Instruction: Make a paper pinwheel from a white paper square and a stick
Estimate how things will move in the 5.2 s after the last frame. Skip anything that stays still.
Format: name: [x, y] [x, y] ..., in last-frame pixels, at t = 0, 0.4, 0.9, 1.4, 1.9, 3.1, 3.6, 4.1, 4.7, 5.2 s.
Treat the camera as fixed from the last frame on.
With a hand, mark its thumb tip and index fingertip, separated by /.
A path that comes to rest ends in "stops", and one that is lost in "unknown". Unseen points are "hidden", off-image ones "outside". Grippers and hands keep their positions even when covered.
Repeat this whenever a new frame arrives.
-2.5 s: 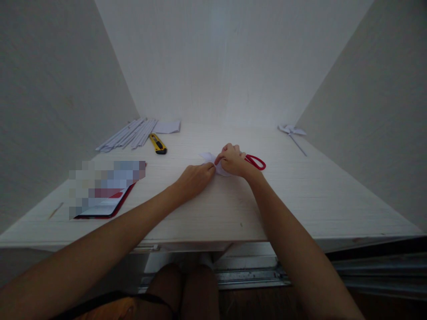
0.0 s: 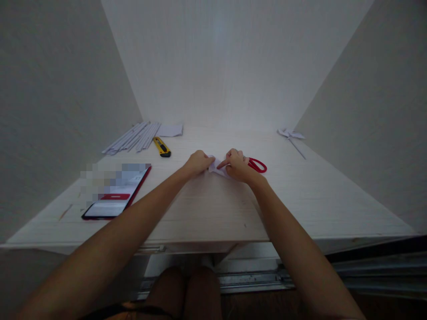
white paper folded into pinwheel blades: [217, 166] [217, 167] [220, 166] [218, 159] [218, 153] [224, 152] [228, 151] stops
left hand: [214, 160]/[210, 165] [219, 158]/[216, 159] [225, 162]/[219, 158] [218, 158]/[210, 149] [219, 154]/[217, 152] [225, 153]/[220, 142] [226, 151]/[224, 149] [225, 149]/[226, 153] [229, 152]/[228, 156] [230, 154]/[227, 156]
right hand: [229, 166]/[217, 169] [230, 168]/[218, 169] [231, 169]/[222, 170] [232, 167]/[219, 162] [231, 163]/[217, 153] [225, 154]/[228, 153] [230, 153]/[231, 157] [231, 154]/[233, 156] [230, 154]/[240, 158] [229, 155]/[240, 158]

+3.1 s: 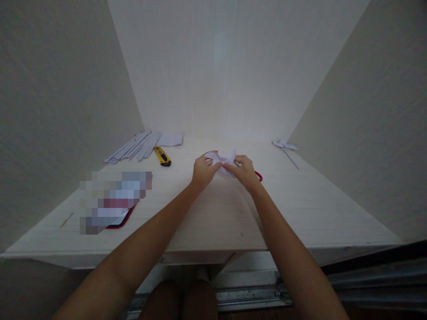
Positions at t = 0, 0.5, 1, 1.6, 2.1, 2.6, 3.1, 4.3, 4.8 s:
left hand: [223, 164]/[218, 153] [224, 161]/[223, 159] [223, 160]/[224, 163] [228, 163]/[226, 166] [228, 164]/[225, 166] [220, 157]/[223, 163] [221, 160]/[224, 165] [225, 162]/[226, 162] [219, 158]/[220, 146]
right hand: [224, 164]/[226, 163] [228, 164]/[229, 167] [229, 165]/[231, 166] [228, 165]/[238, 169] [227, 165]/[237, 169] [228, 164]/[237, 167] [229, 164]/[236, 166] [228, 164]/[231, 164] [226, 169]/[229, 170]

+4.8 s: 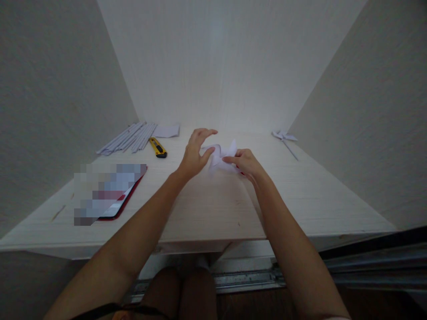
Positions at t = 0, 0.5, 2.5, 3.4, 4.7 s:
left hand: [215, 148]/[217, 136] [220, 159]/[226, 155] [223, 161]/[223, 163] [216, 149]/[215, 142] [219, 155]/[207, 140]

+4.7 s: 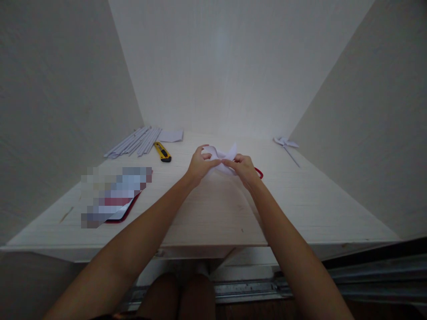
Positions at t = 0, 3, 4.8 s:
left hand: [223, 161]/[211, 146] [220, 163]/[219, 162] [221, 163]/[217, 165]
right hand: [222, 161]/[224, 163] [116, 154]/[125, 159] [75, 194]/[69, 193]

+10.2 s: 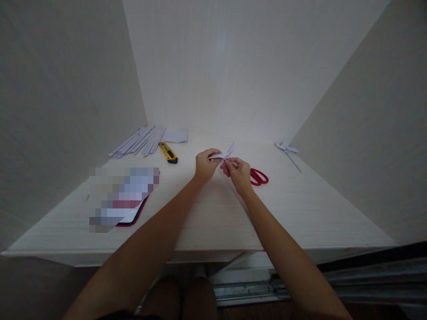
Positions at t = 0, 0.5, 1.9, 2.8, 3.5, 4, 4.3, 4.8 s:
right hand: [225, 161]/[226, 163] [226, 162]/[228, 164] [225, 160]/[226, 162] [224, 159]/[233, 147] [226, 164]/[226, 166] [225, 165]/[224, 166] [224, 165]/[224, 163] [226, 166]/[223, 168]

